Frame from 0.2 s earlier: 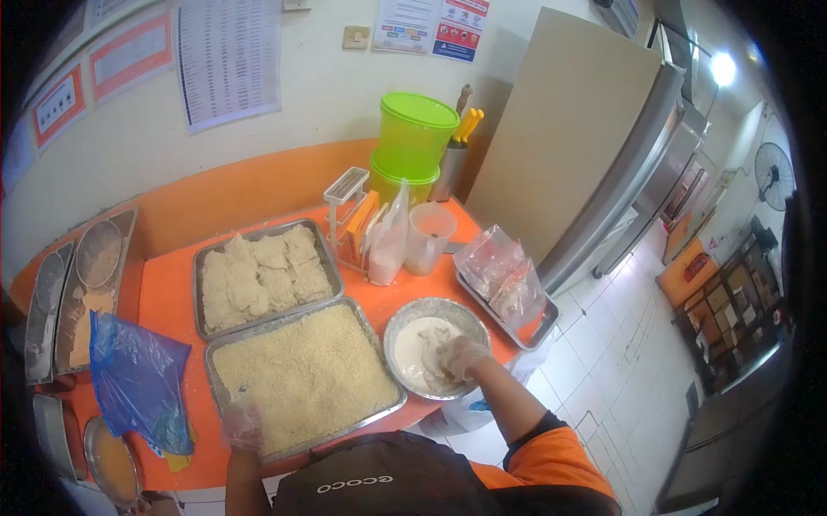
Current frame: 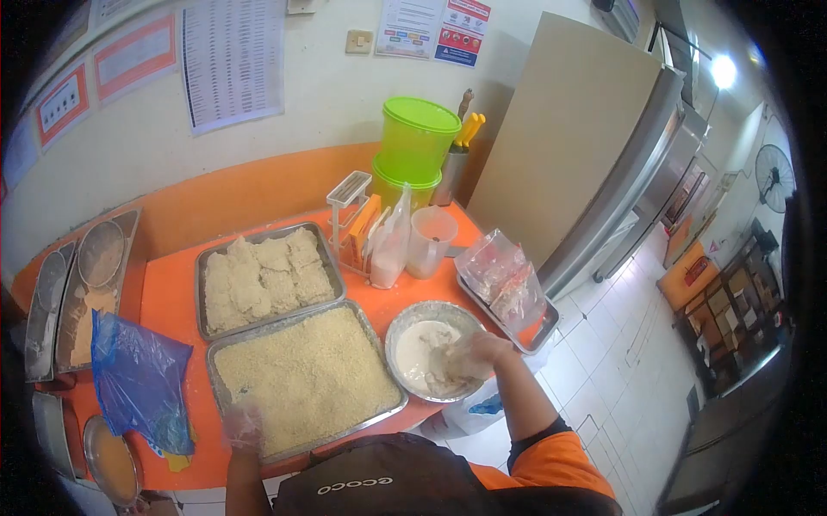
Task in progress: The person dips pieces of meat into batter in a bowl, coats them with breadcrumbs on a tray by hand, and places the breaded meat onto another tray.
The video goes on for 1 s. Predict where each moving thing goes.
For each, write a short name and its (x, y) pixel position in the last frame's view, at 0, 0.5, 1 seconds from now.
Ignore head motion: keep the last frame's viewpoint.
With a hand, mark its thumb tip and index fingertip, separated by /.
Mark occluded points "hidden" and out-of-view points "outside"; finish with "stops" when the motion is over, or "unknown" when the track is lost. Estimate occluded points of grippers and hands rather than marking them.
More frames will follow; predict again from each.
right hand: (452, 363)/(455, 357) (431, 380)/(433, 370) (444, 366)/(444, 354)

